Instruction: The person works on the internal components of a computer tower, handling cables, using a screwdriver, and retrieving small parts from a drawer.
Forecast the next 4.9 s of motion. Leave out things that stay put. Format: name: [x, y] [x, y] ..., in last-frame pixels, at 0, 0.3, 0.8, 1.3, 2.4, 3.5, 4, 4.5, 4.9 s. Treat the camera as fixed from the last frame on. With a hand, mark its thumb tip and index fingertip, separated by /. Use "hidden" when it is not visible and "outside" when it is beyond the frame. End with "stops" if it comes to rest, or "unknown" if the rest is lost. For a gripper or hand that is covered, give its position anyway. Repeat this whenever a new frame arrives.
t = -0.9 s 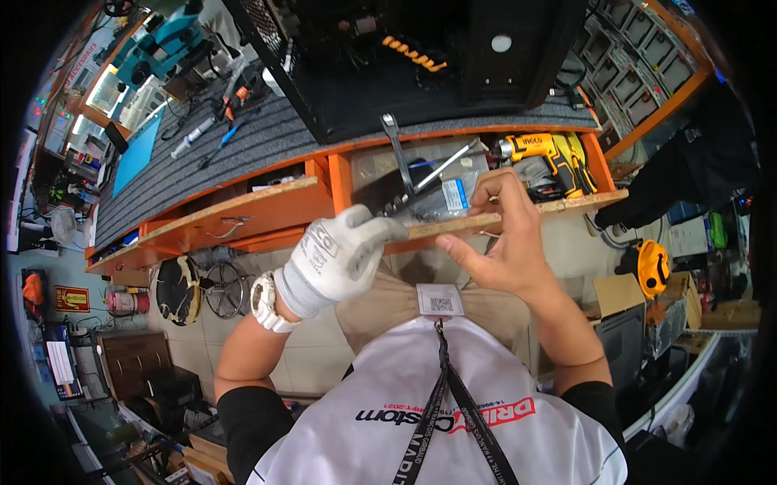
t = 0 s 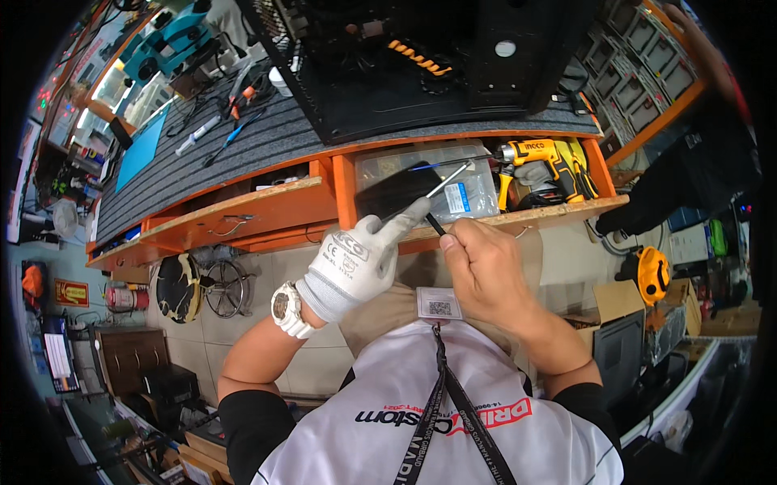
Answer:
black coiled SATA cable: [426, 215] [442, 212] [360, 119] [302, 162] hidden [465, 107] [417, 107] [428, 132] [425, 147]
blue-handled screwdriver: [415, 207] [419, 223] hidden hidden hidden [419, 246] [523, 171] [538, 173] [538, 173]
left hand: [392, 247]/[424, 203] [404, 263]/[432, 235] [315, 182]/[326, 142] [330, 225]/[314, 165] [347, 259]/[359, 238] [455, 160]/[460, 144] [402, 131]/[405, 111] [419, 132]/[416, 118] [404, 110]/[411, 105]
right hand: [448, 242]/[462, 249] [476, 231]/[480, 227] [397, 225]/[392, 204] [314, 195]/[339, 180] [429, 279]/[426, 255] [413, 255]/[409, 220] [570, 177]/[560, 163] [448, 144]/[447, 129] [419, 128]/[423, 113]

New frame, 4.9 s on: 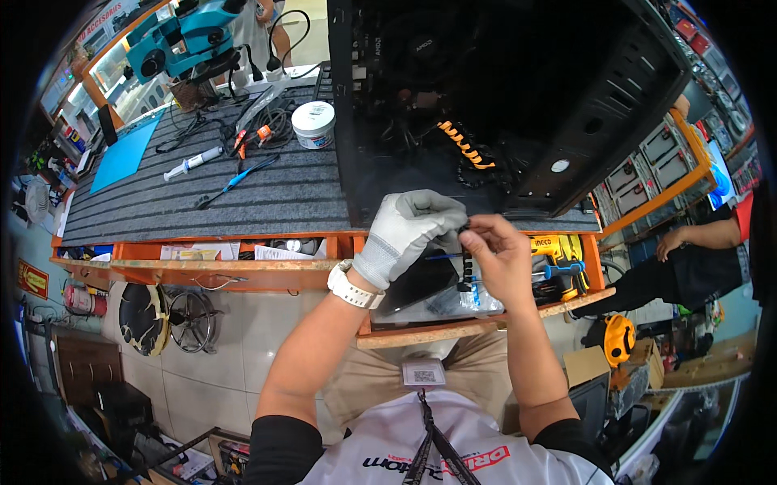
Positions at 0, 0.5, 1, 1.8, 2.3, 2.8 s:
black coiled SATA cable: [466, 258] [455, 207] [456, 219] [433, 167] [461, 243] [464, 254]
left hand: [454, 216]/[459, 208] [427, 194]/[432, 183] [445, 246]/[440, 221] [418, 207]/[413, 187] [456, 186]/[457, 179] [442, 190]/[452, 188]
right hand: [463, 235]/[467, 217] [485, 199]/[482, 184] [497, 211]/[493, 191] [459, 145]/[456, 141] [468, 213]/[463, 186] [480, 300]/[464, 277]

